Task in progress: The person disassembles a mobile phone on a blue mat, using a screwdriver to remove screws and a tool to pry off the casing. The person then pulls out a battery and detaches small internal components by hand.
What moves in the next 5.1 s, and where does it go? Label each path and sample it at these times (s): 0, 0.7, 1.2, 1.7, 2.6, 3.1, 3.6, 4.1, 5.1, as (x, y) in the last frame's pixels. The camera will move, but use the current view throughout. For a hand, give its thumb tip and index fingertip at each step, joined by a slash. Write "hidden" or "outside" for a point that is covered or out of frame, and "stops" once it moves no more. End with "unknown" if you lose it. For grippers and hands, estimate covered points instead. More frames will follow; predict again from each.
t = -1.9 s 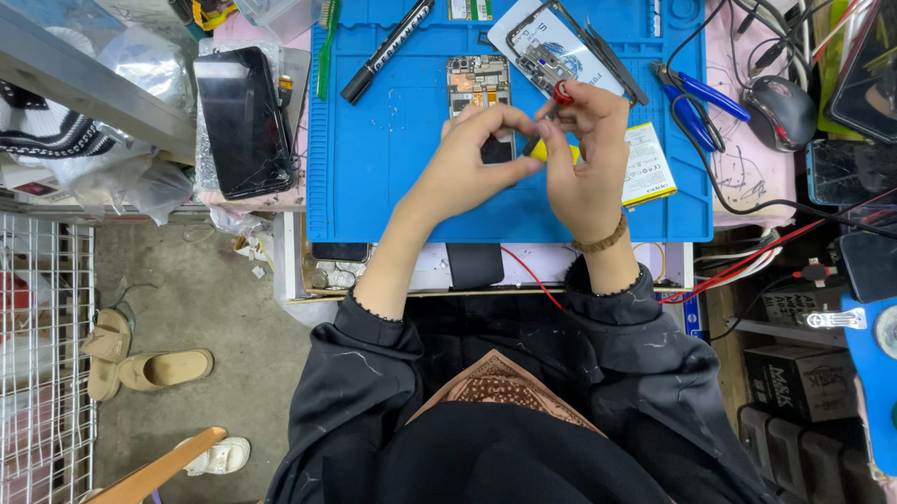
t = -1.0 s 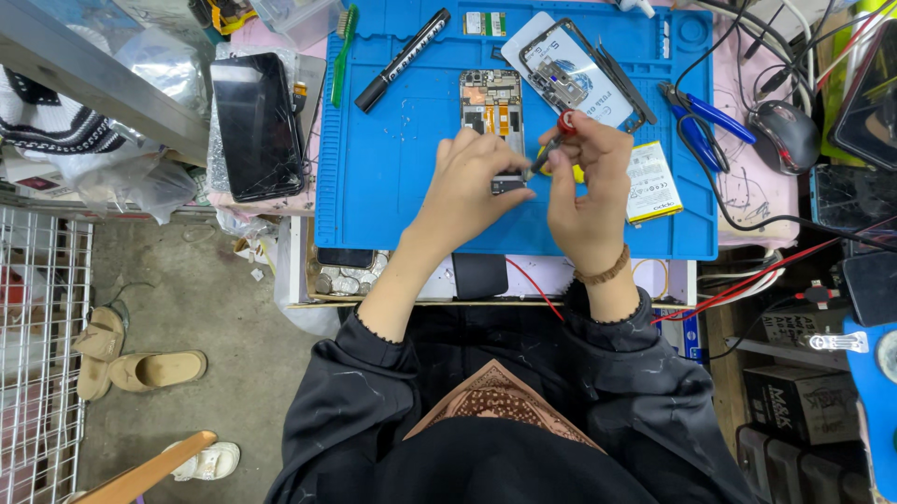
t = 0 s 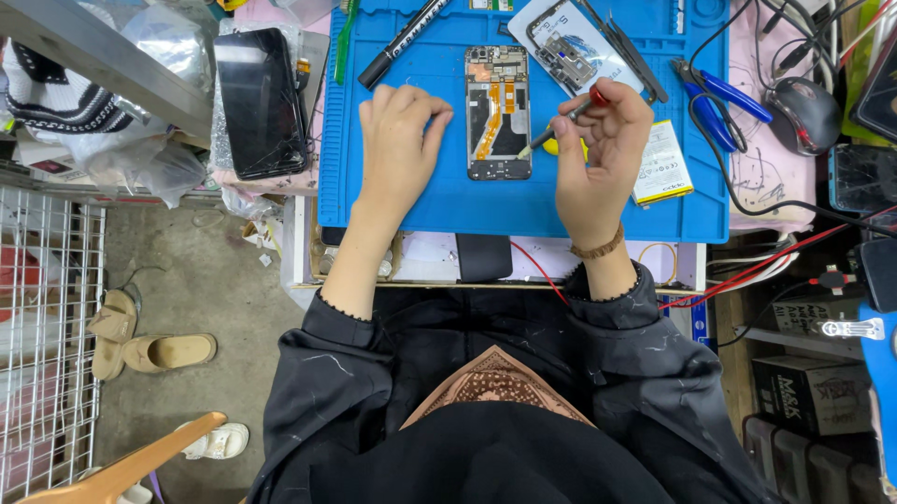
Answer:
precision screwdriver with red cap: (561, 123) (551, 125) (547, 128) (519, 121) (532, 121) (527, 133) (525, 124) (546, 123) (531, 135)
left hand: (449, 115)/(446, 112) (420, 101)/(417, 100) (420, 109)/(419, 96) (496, 158)/(498, 112) (524, 152)/(521, 137) (514, 159)/(506, 146) (528, 168)/(508, 144) (499, 156)/(493, 147) (429, 108)/(425, 104)
right hand: (558, 122)/(600, 86) (547, 127)/(586, 90) (542, 128)/(581, 92) (519, 137)/(533, 98) (517, 131)/(544, 89) (516, 142)/(531, 111) (527, 134)/(537, 95) (547, 126)/(586, 86) (517, 157)/(536, 108)

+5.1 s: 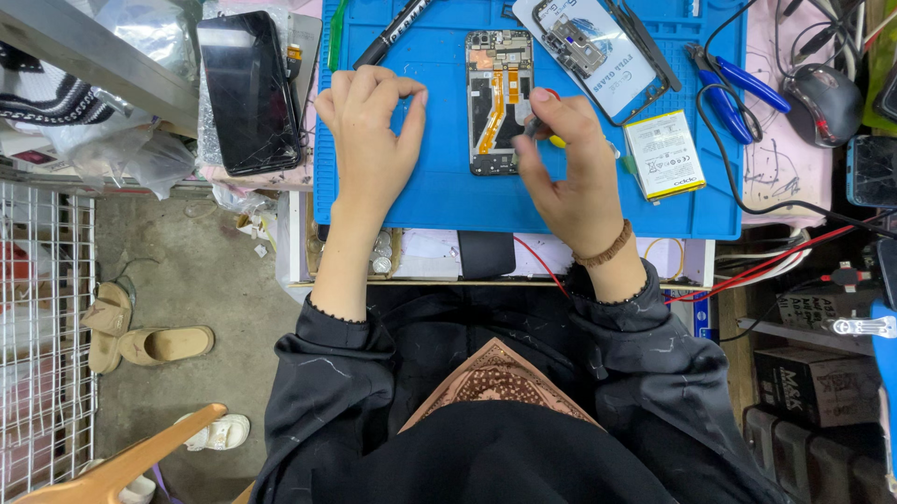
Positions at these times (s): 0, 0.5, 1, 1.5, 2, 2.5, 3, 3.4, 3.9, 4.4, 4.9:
precision screwdriver with red cap: (533, 126) (516, 127) (529, 121) (522, 127) (531, 131) (551, 118) (577, 123) (578, 123) (559, 130) (549, 134) (556, 126)
opened phone chassis with orange flex cables: (500, 102) (500, 102) (500, 102) (500, 102) (500, 102) (500, 102) (500, 102) (500, 102) (487, 107) (463, 129) (500, 97)
left hand: (425, 98)/(421, 93) (518, 153)/(529, 117) (518, 154)/(521, 137) (521, 156)/(510, 141) (529, 149)/(511, 138) (515, 169)/(510, 163) (407, 96)/(408, 88) (411, 100)/(414, 86) (410, 94)/(411, 87) (508, 208)/(501, 113) (501, 175)/(502, 121)
right hand: (517, 148)/(538, 98) (514, 148)/(527, 104) (525, 136)/(535, 87) (524, 146)/(528, 102) (528, 143)/(535, 92) (549, 121)/(592, 87) (579, 123)/(621, 98) (576, 124)/(616, 99) (549, 143)/(586, 106) (535, 148)/(571, 111) (550, 139)/(578, 106)

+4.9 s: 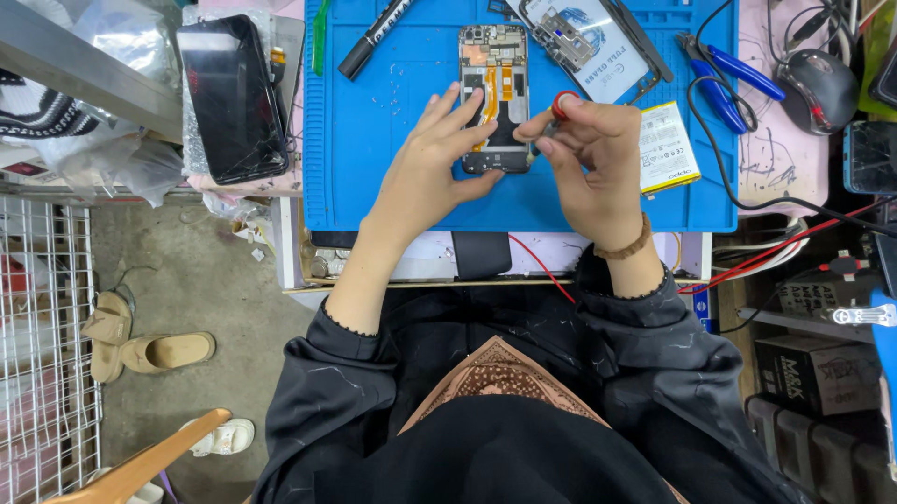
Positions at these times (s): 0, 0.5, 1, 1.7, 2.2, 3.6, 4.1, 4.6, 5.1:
precision screwdriver with red cap: (549, 129) (552, 123) (552, 122) (548, 122) (551, 115) (547, 121) (562, 113) (582, 120) (557, 134)
opened phone chassis with orange flex cables: (493, 99) (491, 100) (489, 99) (490, 99) (469, 109) (469, 103) (468, 104) (473, 107) (478, 112)
left hand: (496, 178)/(496, 124) (495, 180)/(492, 125) (495, 178)/(490, 122) (501, 167)/(495, 126) (531, 153)/(544, 120) (537, 160)/(527, 135) (540, 164)/(540, 133) (517, 161)/(511, 154) (417, 104)/(414, 98)
right hand: (543, 141)/(570, 109) (542, 138)/(566, 102) (544, 138)/(576, 100) (540, 134)/(563, 98) (533, 129)/(566, 81) (537, 135)/(564, 102) (545, 127)/(588, 90) (581, 117)/(641, 92) (555, 134)/(600, 104)

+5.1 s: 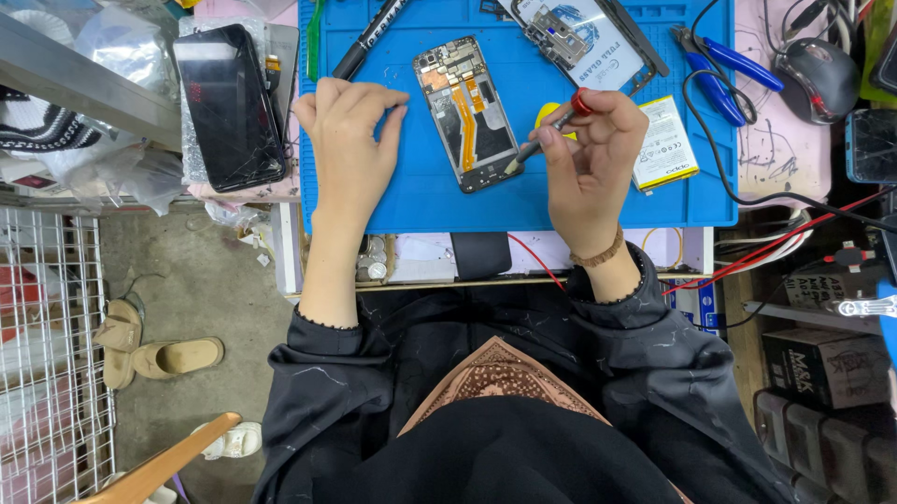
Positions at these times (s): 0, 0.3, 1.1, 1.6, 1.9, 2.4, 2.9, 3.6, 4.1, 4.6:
precision screwdriver with red cap: (545, 134) (543, 139) (513, 148) (510, 134) (508, 143) (516, 139) (517, 135) (525, 120) (517, 124) (495, 133)
left hand: (406, 109)/(403, 103) (398, 105)/(404, 95) (487, 194)/(473, 148) (492, 177)/(493, 130) (507, 165)/(502, 148) (510, 172)/(506, 139) (489, 190)/(497, 158) (437, 141)/(431, 139) (407, 128)/(409, 119) (450, 143)/(449, 120)
right hand: (543, 134)/(586, 104) (540, 140)/(580, 106) (508, 165)/(523, 129) (514, 157)/(519, 121) (499, 151)/(519, 128) (509, 150)/(525, 113) (513, 151)/(530, 108) (528, 127)/(568, 84) (516, 131)/(549, 89) (487, 150)/(505, 111)

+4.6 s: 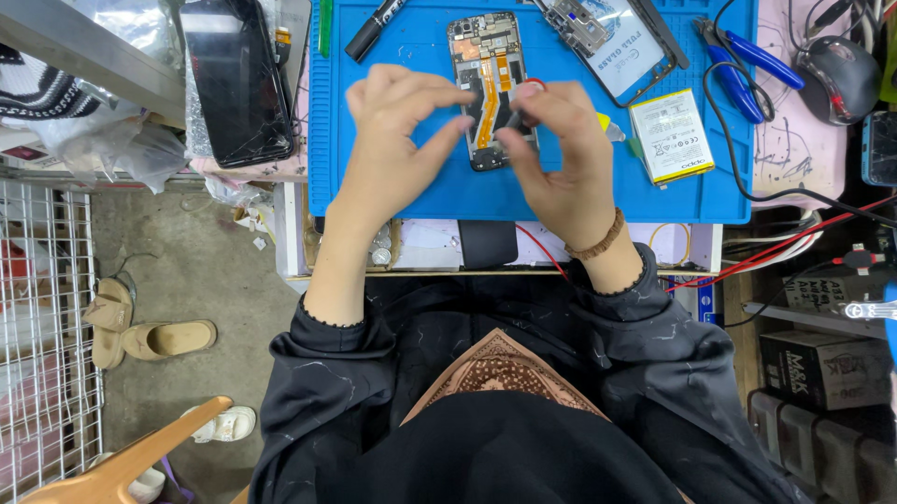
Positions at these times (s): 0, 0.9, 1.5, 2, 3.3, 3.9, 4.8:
precision screwdriver with red cap: (516, 118) (507, 119) (497, 121) (518, 117) (512, 126) (480, 137) (512, 123)
left hand: (468, 126)/(468, 102) (513, 149)/(500, 134) (517, 151)/(498, 117) (499, 165)/(489, 144) (488, 180)/(479, 140) (483, 173)/(483, 143) (509, 163)/(497, 130)
right hand: (506, 135)/(529, 93) (507, 132)/(511, 89) (490, 131)/(503, 101) (523, 120)/(545, 75) (503, 144)/(526, 105) (482, 153)/(483, 117) (511, 125)/(520, 88)

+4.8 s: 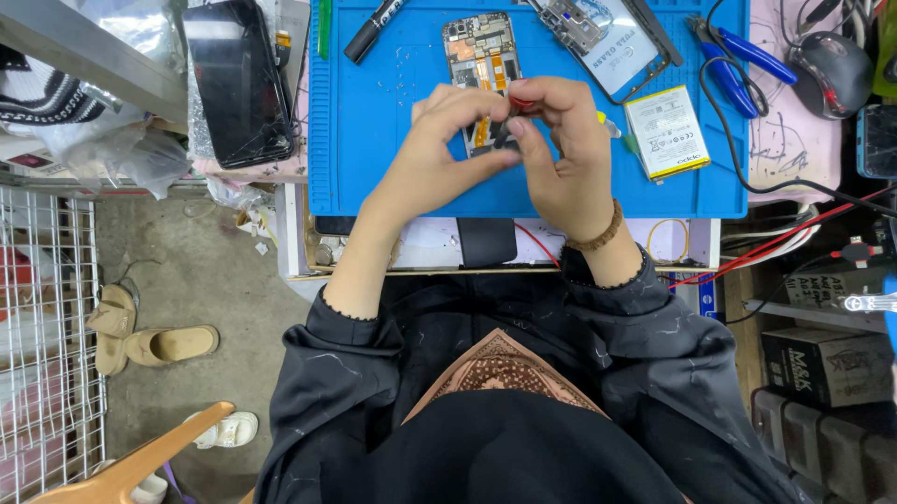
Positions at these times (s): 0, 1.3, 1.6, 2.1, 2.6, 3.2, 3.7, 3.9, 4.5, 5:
precision screwdriver with red cap: (510, 123) (516, 126) (525, 122) (538, 119) (531, 124) (518, 128) (509, 135) (498, 126) (519, 124) (540, 108)
left hand: (508, 163)/(496, 130) (485, 172)/(488, 149) (488, 164)/(486, 156) (408, 102)/(408, 94) (413, 104)/(413, 93) (483, 172)/(472, 125) (509, 164)/(507, 146) (517, 155)/(490, 144) (512, 161)/(508, 140) (501, 159)/(497, 136)
right hand: (509, 125)/(518, 88) (522, 133)/(538, 88) (529, 131)/(558, 87) (540, 125)/(574, 79) (535, 131)/(558, 85) (510, 144)/(529, 106) (507, 140)/(508, 111) (492, 147)/(504, 114) (519, 133)/(524, 97) (544, 114)/(585, 74)

